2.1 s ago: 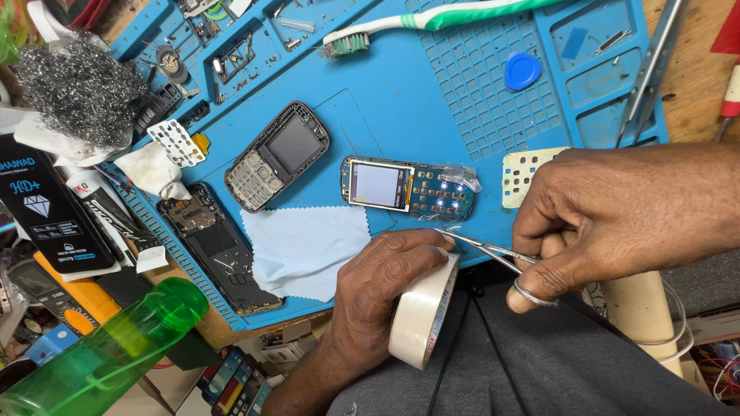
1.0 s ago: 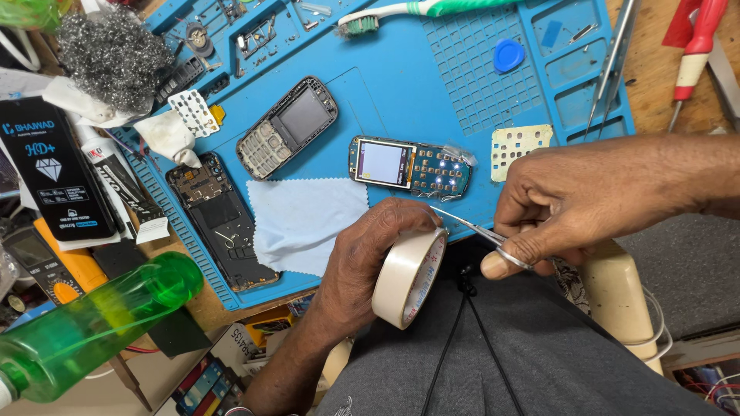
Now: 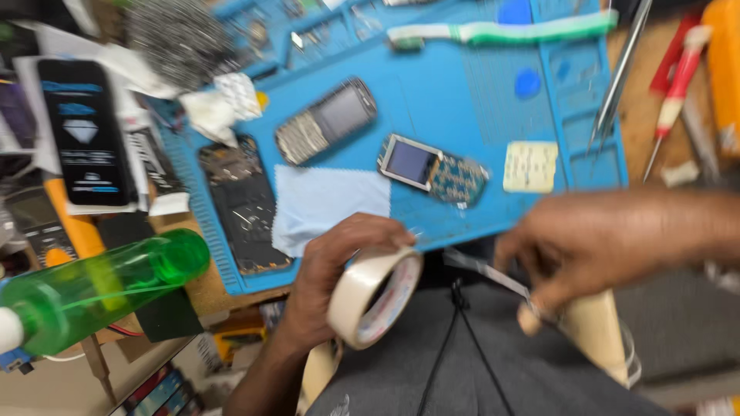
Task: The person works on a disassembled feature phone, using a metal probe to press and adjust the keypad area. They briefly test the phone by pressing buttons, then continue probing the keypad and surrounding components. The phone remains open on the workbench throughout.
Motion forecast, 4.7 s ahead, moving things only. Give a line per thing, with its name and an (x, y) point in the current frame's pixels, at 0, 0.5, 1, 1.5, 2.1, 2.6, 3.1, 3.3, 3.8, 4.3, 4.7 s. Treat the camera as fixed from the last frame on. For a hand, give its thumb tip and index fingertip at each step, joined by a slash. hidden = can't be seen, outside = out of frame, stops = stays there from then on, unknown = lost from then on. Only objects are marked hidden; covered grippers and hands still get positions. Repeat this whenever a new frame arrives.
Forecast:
roll of clear tape: (375, 296) (238, 63) hidden hidden hidden hidden hidden hidden outside stops
steel scissors: (499, 277) (645, 94) outside stops
feature phone circuit board with screen: (432, 170) (432, 170) (432, 170) (452, 128) (474, 147) (473, 145) (468, 144) (473, 139) (458, 149) (463, 118) (434, 81)
strip of clear tape: (476, 170) (476, 170) (495, 141) (515, 109) (503, 175) (496, 165) (498, 151) (502, 145) hidden hidden hidden
left hand: (401, 294)/(396, 244) (246, 47)/(206, 9) (395, 68)/(420, 60) (474, 214)/(498, 165) (445, 194)/(461, 166) (433, 180)/(456, 169) (444, 188)/(468, 177) (440, 195)/(472, 178) (439, 289)/(411, 214) (446, 244)/(404, 149) (434, 189)/(434, 153)
right hand: (529, 329)/(525, 291) (620, 107)/(658, 76) (513, 166)/(516, 117) (529, 108)/(527, 73) (535, 203)/(514, 191) (503, 210)/(489, 187) (506, 210)/(493, 186) (513, 201)/(495, 181) (493, 183)/(485, 96) (488, 169)/(478, 124) (479, 158)/(475, 129)

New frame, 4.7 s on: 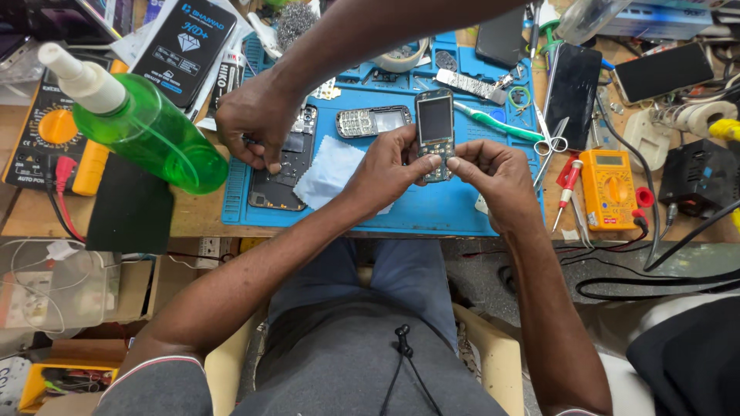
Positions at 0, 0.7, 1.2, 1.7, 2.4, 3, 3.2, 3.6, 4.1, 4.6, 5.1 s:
feature phone circuit board with screen: (436, 136) (443, 139) (447, 130) (450, 131) (467, 98) (465, 92) (464, 91) (465, 91) (466, 86) (463, 89) (471, 89)
left hand: (439, 162)/(438, 153) (439, 164)/(441, 153) (436, 154)/(438, 128) (442, 156)/(449, 130) (457, 116)/(463, 94) (455, 112)/(463, 90) (453, 106)/(463, 84) (447, 102)/(459, 77) (444, 106)/(462, 79) (448, 108)/(459, 89) (453, 111)/(464, 84)
right hand: (452, 166)/(451, 157) (452, 157)/(453, 147) (475, 156)/(469, 150) (461, 154)/(465, 132) (473, 120)/(473, 96) (470, 114)/(472, 89) (471, 110)/(472, 84) (474, 112)/(474, 84) (472, 114)/(470, 91) (466, 118)/(467, 94) (462, 115)/(469, 98)

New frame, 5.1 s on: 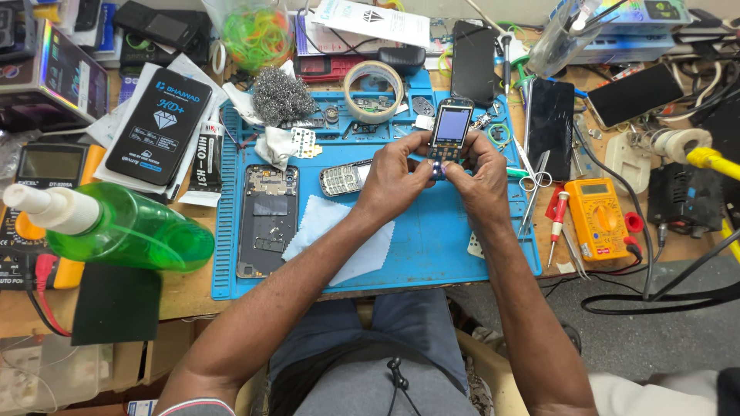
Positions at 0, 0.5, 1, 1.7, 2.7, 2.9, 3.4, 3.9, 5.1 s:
left hand: (433, 161)/(441, 135) (429, 163)/(437, 130) (430, 165)/(439, 131) (430, 163)/(438, 129) (437, 163)/(441, 131) (437, 163)/(442, 132) (425, 163)/(433, 123) (425, 164)/(437, 122) (430, 166)/(439, 122)

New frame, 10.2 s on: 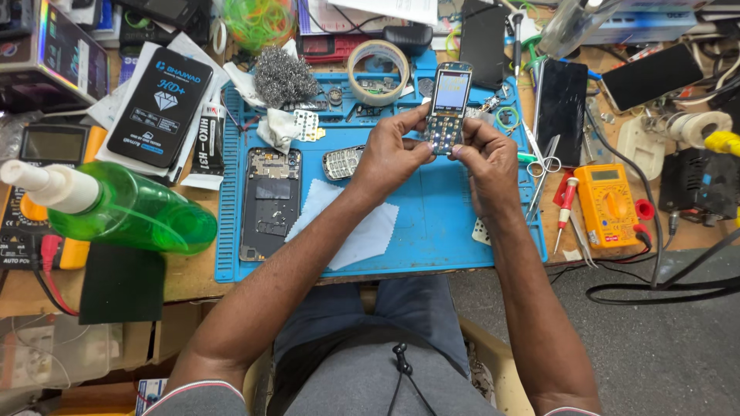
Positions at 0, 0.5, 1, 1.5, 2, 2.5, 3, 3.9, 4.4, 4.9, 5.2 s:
feature phone circuit board with screen: (447, 109) (439, 119) (433, 148) (424, 201) (428, 207) (429, 206) (422, 203) (428, 211) stops
left hand: (433, 145)/(435, 100) (432, 145)/(429, 114) (437, 176)/(406, 112) (405, 218)/(395, 184) (427, 222)/(431, 209) (426, 236)/(433, 211) (424, 239)/(432, 208) (422, 225)/(432, 202) (414, 222)/(432, 200) stops
right hand: (453, 149)/(448, 125) (458, 140)/(457, 128) (460, 173)/(461, 148) (450, 195)/(445, 179) (454, 190)/(451, 175) (449, 196)/(452, 190) (452, 188)/(457, 191) (448, 201)/(451, 189) (450, 200)/(452, 196) stops

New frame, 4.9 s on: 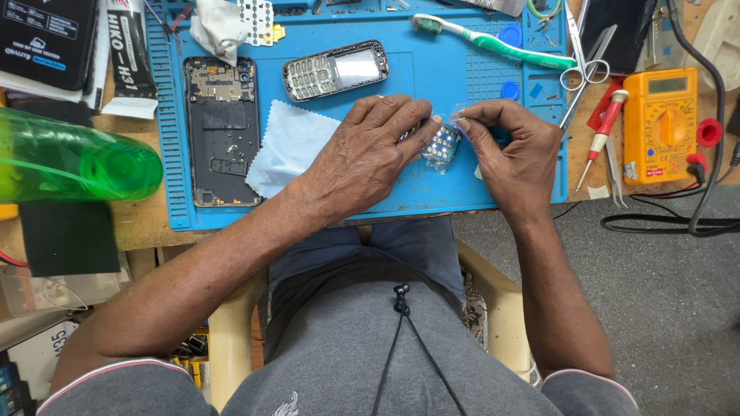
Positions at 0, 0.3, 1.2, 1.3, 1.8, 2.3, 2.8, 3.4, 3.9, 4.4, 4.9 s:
feature phone circuit board with screen: (428, 136) (428, 137) (419, 135) (418, 134) (419, 135) (420, 136) (414, 135) (409, 138) stops
long metal tweezers (probe): (582, 88) (582, 88) (582, 88) (582, 88) (582, 88) (582, 88) (582, 88) (582, 88) (550, 106) (583, 149) (527, 180)
strip of clear tape: (453, 120) (451, 126) (430, 151) (430, 152) (430, 155) (428, 158) (424, 161) stops
left hand: (406, 152)/(433, 121) (401, 151)/(434, 122) (416, 158)/(423, 137) (416, 159)/(423, 136) (414, 158)/(420, 137) (414, 158)/(421, 137) (406, 162)/(421, 141) (415, 170)/(415, 166) (410, 178)/(415, 170) stops
right hand: (459, 121)/(464, 117) (459, 122)/(465, 118) (431, 173)/(432, 163) (431, 174)/(431, 165) (434, 179)/(428, 172) (428, 183)/(425, 177) (425, 181)/(427, 176) (495, 154)/(504, 129) (553, 137)/(564, 99) (543, 165)/(569, 148) (473, 172)/(498, 172)

